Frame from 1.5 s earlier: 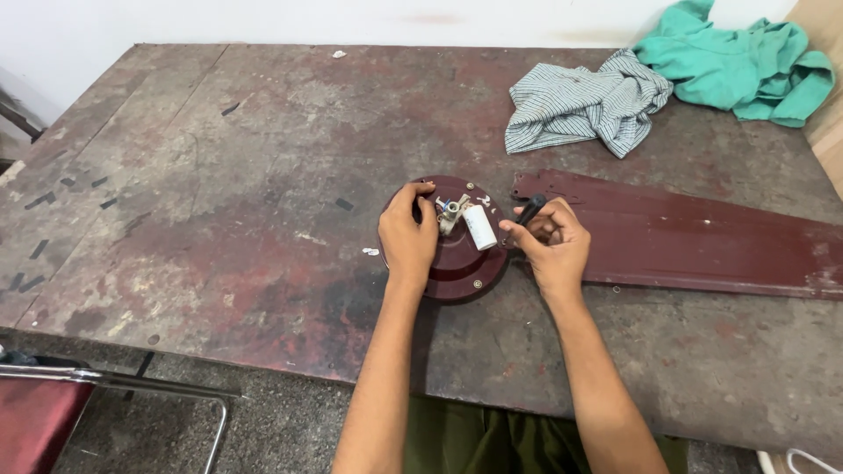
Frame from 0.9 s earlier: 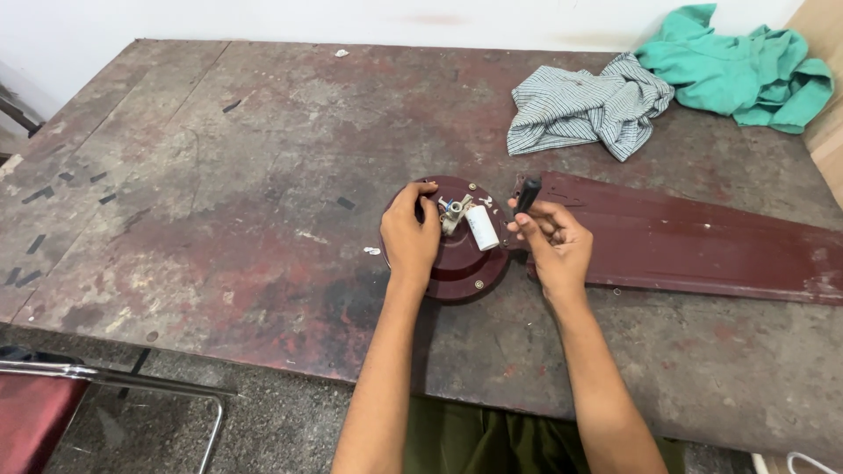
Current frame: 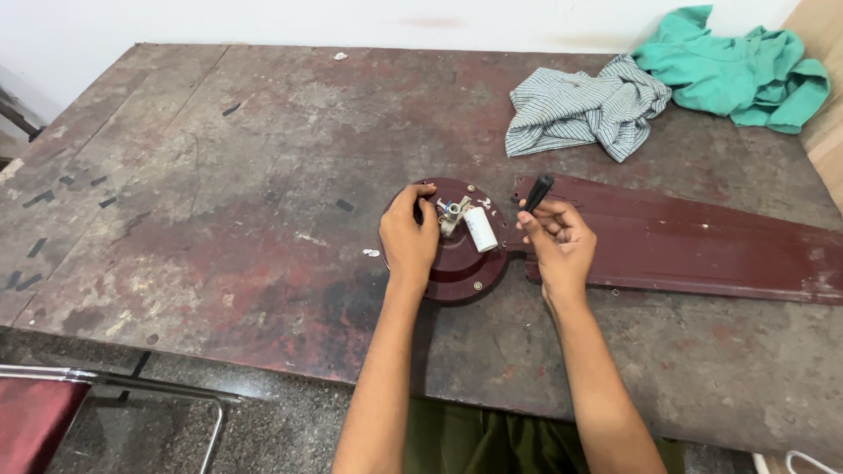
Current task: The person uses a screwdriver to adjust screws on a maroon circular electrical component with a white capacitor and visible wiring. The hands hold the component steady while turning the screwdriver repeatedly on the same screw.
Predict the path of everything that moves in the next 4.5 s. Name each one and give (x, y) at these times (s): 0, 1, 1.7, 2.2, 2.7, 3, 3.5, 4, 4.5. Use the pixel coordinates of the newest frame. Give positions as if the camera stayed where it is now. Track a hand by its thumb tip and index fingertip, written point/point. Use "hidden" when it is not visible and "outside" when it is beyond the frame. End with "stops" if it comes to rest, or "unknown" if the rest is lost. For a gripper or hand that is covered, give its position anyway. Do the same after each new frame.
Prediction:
black-handled screwdriver: (531, 204) (548, 213) (549, 214) (545, 211) (535, 207) (545, 215) (558, 201) (548, 202) (536, 208)
right hand: (522, 214)/(531, 202) (531, 213)/(546, 208) (530, 211)/(532, 209) (523, 214)/(545, 205) (522, 213)/(524, 200) (521, 216)/(545, 221) (551, 203)/(547, 190) (536, 207)/(534, 194) (520, 215)/(529, 206)

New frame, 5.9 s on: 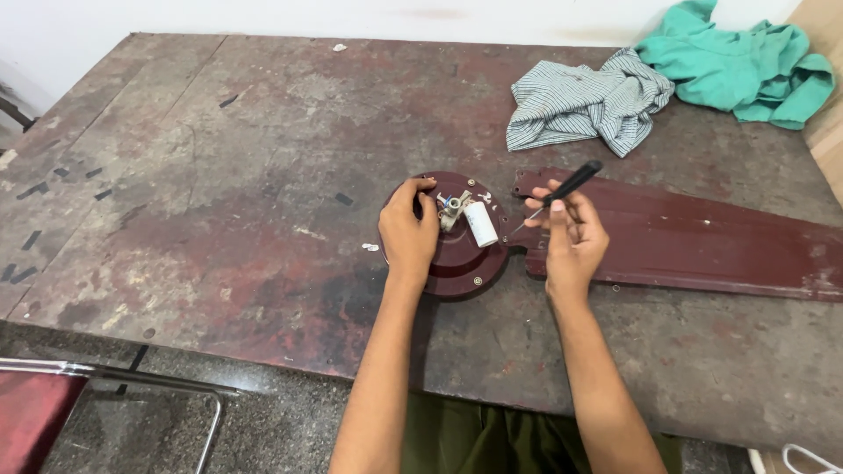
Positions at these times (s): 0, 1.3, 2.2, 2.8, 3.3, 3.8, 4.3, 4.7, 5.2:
black-handled screwdriver: (557, 195) (536, 204) (540, 196) (550, 198) (539, 198) (538, 202) (540, 201) (526, 207) (514, 197)
left hand: (423, 192)/(427, 181) (422, 193)/(427, 181) (423, 194)/(427, 181) (422, 194)/(427, 181) (422, 194)/(426, 182) (422, 194)/(427, 182) (422, 194)/(428, 181) (424, 195)/(430, 180) (402, 177)/(410, 168)
right hand: (555, 200)/(552, 183) (525, 209)/(528, 192) (538, 205)/(540, 186) (542, 204)/(550, 184) (531, 207)/(535, 190) (524, 213)/(535, 200) (531, 210)/(536, 201) (520, 218)/(526, 201) (505, 214)/(511, 198)

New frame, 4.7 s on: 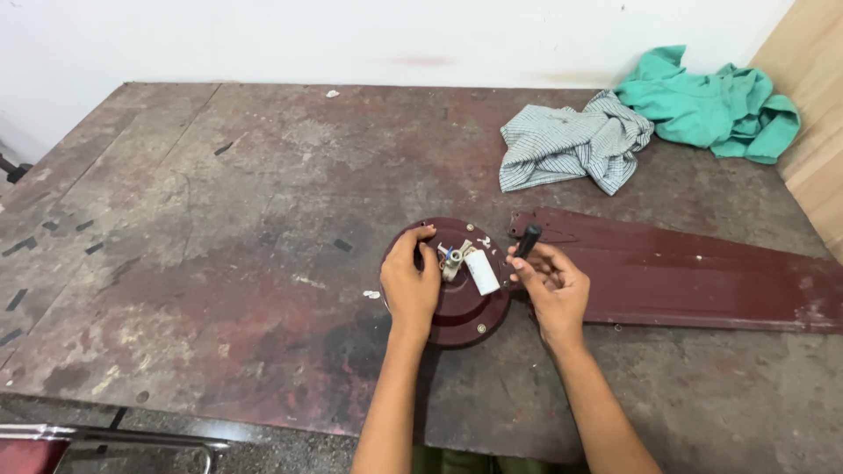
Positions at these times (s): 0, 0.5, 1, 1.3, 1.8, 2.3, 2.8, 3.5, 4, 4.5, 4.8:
black-handled screwdriver: (523, 250) (510, 240) (533, 238) (533, 234) (528, 243) (529, 251) (532, 242) (527, 236) stops
left hand: (422, 242)/(428, 227) (399, 224)/(406, 214) (385, 235)/(393, 207) (386, 236)/(397, 208) (367, 231)/(398, 206) (362, 226)/(395, 202) stops
right hand: (517, 261)/(522, 244) (502, 257)/(507, 241) (524, 252)/(527, 240) (528, 245)/(525, 229) (522, 254)/(521, 241) (518, 261)/(527, 245) (524, 251)/(530, 235) (526, 245)/(516, 230) (524, 246)/(528, 223) (519, 248)/(522, 228) (531, 241)/(524, 225)

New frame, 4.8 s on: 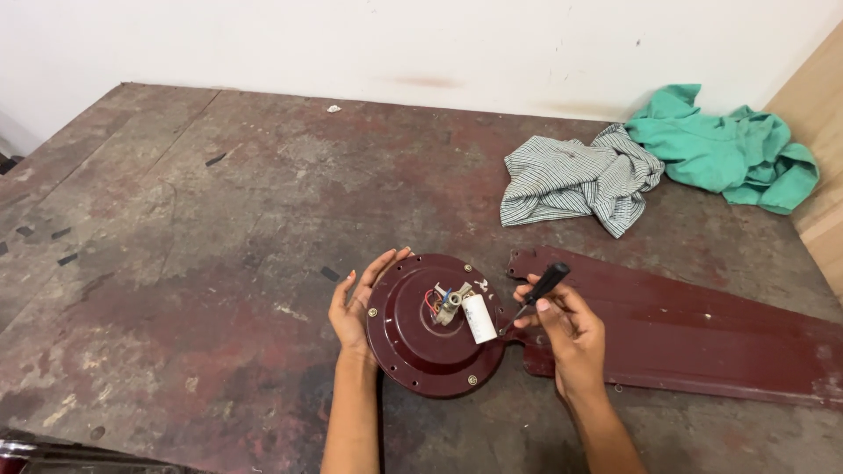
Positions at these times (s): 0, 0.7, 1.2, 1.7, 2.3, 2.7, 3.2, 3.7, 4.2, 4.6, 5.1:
black-handled screwdriver: (536, 292) (556, 293) (546, 300) (548, 316) (531, 305) (539, 314) (551, 294) (550, 295) (550, 296) (544, 306) (546, 294)
left hand: (351, 272)/(394, 250) (352, 273)/(394, 249) (352, 273)/(393, 250) (352, 274)/(393, 250) (352, 273)/(393, 251) (353, 274)/(393, 251) (352, 274)/(393, 251) (352, 275)/(392, 251) (352, 275)/(393, 252) (352, 275)/(391, 252) (342, 271)/(347, 260)
right hand: (539, 301)/(532, 281) (554, 299)/(545, 272) (545, 303)/(531, 291) (518, 312)/(547, 306) (518, 316)/(529, 298) (518, 314)/(539, 308) (542, 304)/(541, 289) (538, 301)/(536, 291) (537, 302)/(536, 293) (525, 308)/(533, 297) (539, 299)/(545, 279)

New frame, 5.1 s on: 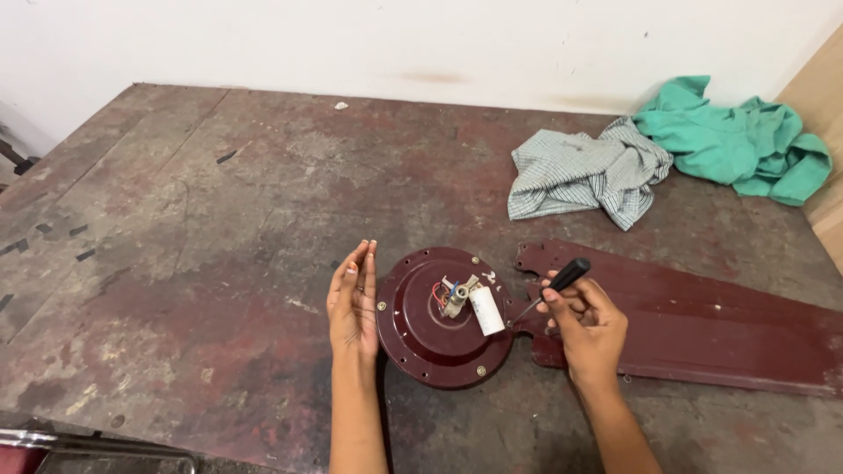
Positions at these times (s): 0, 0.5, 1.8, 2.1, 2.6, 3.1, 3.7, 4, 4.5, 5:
black-handled screwdriver: (555, 287) (552, 287) (550, 290) (551, 290) (548, 289) (551, 296) (542, 290) (553, 292) (546, 296) (547, 302)
left hand: (353, 263)/(357, 253) (349, 267)/(354, 256) (341, 277)/(272, 268) (338, 275)/(275, 280) (359, 282)/(350, 254) (364, 284)/(360, 263) stops
right hand: (547, 292)/(553, 273) (555, 291)/(546, 274) (545, 299)/(550, 278) (548, 298)/(550, 281) (550, 299)/(546, 277) (531, 301)/(552, 288) (540, 297)/(532, 287) (539, 298)/(547, 298) (539, 303)/(546, 291) (528, 307)/(547, 303)

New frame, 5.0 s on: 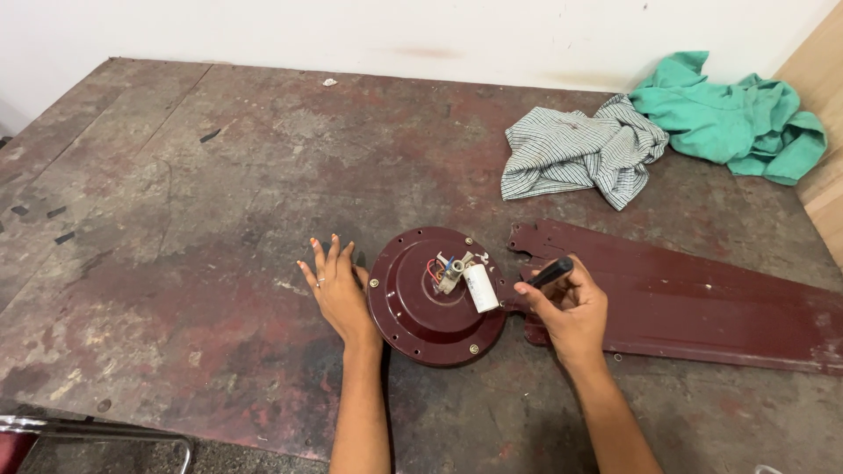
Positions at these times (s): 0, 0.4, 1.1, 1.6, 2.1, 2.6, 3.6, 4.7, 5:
black-handled screwdriver: (539, 280) (547, 278) (554, 278) (543, 278) (544, 275) (562, 273) (538, 276) (536, 276) (565, 268)
right hand: (520, 286)/(539, 281) (527, 282)/(548, 273) (547, 278)/(536, 272) (542, 281)/(529, 268) (525, 280)/(532, 272) (565, 274)/(548, 265) (526, 280)/(525, 270) (525, 288)/(527, 272) (565, 272)/(551, 255)

